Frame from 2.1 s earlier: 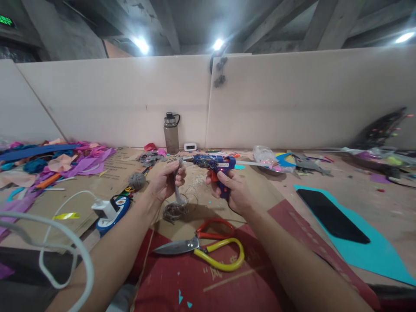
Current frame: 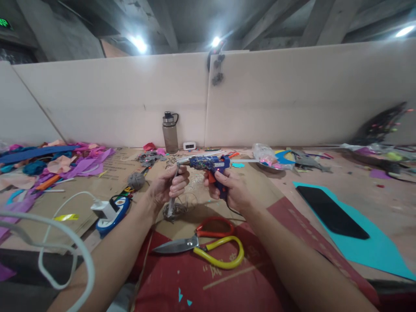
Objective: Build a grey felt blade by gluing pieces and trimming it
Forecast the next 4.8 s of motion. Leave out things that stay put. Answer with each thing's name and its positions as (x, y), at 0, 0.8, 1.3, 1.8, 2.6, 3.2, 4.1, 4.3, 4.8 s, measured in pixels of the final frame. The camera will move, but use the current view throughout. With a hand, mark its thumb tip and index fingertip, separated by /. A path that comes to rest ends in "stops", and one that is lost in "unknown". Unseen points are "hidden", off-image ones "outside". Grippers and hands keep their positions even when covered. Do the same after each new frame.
curved grey felt blade: (174, 185) (175, 181) (172, 185) (173, 185) (173, 185) (181, 181) stops
left hand: (181, 167)/(178, 172) (179, 162)/(179, 166) (180, 164)/(178, 169) (180, 164)/(180, 170) (180, 166)/(181, 170) (187, 163)/(181, 166) stops

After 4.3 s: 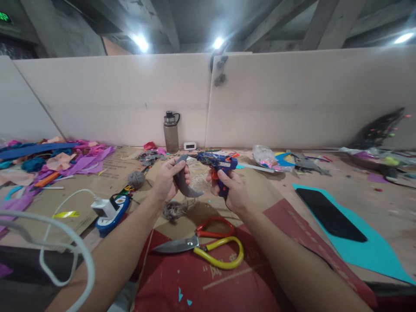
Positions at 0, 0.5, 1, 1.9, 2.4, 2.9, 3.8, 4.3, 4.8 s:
curved grey felt blade: (181, 181) (181, 182) (180, 181) (182, 183) (171, 167) (171, 170) (181, 174) (181, 180) (181, 182)
left hand: (187, 162)/(184, 164) (187, 161)/(184, 166) (183, 160)/(182, 163) (183, 164)/(184, 165) (179, 164)/(179, 161) (181, 168)/(176, 164) (185, 163)/(180, 167) stops
right hand: (218, 171)/(214, 172) (218, 171)/(213, 173) (218, 171)/(213, 174) (217, 172)/(211, 176) (219, 174)/(213, 177) (214, 181)/(208, 180) stops

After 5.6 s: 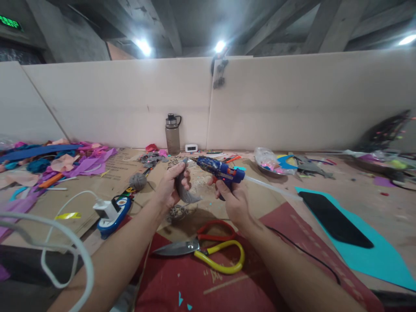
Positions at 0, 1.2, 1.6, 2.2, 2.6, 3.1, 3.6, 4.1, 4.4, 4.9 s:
curved grey felt blade: (181, 185) (182, 180) (182, 182) (181, 184) (179, 185) (174, 186) (174, 187) (174, 188) (179, 184) (178, 172)
left hand: (186, 164)/(187, 166) (187, 165)/(184, 168) (186, 165)/(183, 168) (184, 163)/(184, 166) (182, 162)/(185, 167) (180, 162)/(181, 175) (181, 164)/(183, 176) (181, 164)/(183, 175) (181, 162)/(182, 169) (185, 166)/(182, 166)

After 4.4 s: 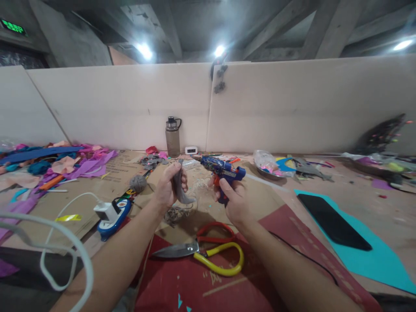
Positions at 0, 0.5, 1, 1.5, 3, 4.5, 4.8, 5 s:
blue hot glue gun: (222, 168) (219, 173) (216, 174) (217, 172) stops
curved grey felt blade: (179, 186) (179, 174) (183, 186) (181, 187) (182, 183) stops
left hand: (181, 164)/(182, 172) (185, 168)/(182, 169) (186, 167)/(183, 170) (186, 167)/(184, 170) (186, 166)/(190, 168) stops
right hand: (221, 179)/(213, 183) (216, 183)/(211, 183) (213, 185)/(207, 183) (214, 182)/(208, 187) stops

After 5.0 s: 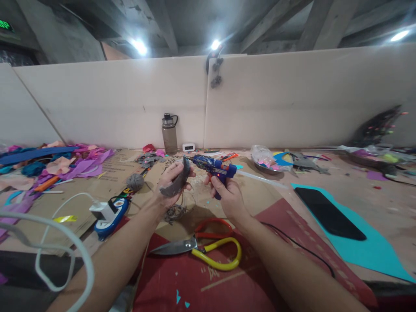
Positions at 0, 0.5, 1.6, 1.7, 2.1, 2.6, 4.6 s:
blue hot glue gun: (214, 166) (215, 167) (216, 164) (215, 166) (217, 177) (221, 182) (221, 182)
curved grey felt blade: (179, 180) (179, 181) (175, 179) (177, 179) (174, 180) (180, 178) (143, 153)
left hand: (184, 165)/(187, 167) (182, 164)/(186, 166) (182, 165)/(181, 161) (184, 166)/(178, 161) (180, 167)/(174, 164) (189, 165)/(182, 159) (146, 151)/(151, 150)
right hand: (212, 176)/(208, 183) (213, 176)/(207, 183) (215, 172)/(210, 178) (213, 171)/(212, 176) (219, 180)/(224, 184) (191, 187)/(192, 192) unknown

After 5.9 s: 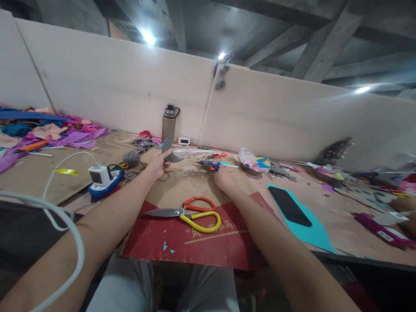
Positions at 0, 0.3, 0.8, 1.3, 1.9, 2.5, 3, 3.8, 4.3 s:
blue hot glue gun: (211, 166) (211, 168) (218, 169) (218, 169) (218, 169) (218, 169) (218, 169) hidden hidden
curved grey felt blade: (168, 151) (170, 151) (171, 146) (179, 148) (191, 155) (180, 156) (193, 159) (192, 160) (191, 163)
left hand: (173, 149)/(171, 150) (175, 149)/(171, 153) (177, 150)/(173, 148) (184, 153)/(179, 150) (194, 161)/(191, 158) (185, 160)/(180, 159) (196, 168)/(196, 163) (193, 166)/(195, 161) (194, 163)/(194, 164)
right hand: (220, 173)/(218, 169) (218, 173)/(220, 170) (193, 161)/(191, 162) (194, 160)/(197, 155) (197, 159)/(196, 162) (234, 137)/(230, 140) (194, 161)/(196, 163) (204, 156)/(203, 158) (203, 159)/(203, 162)

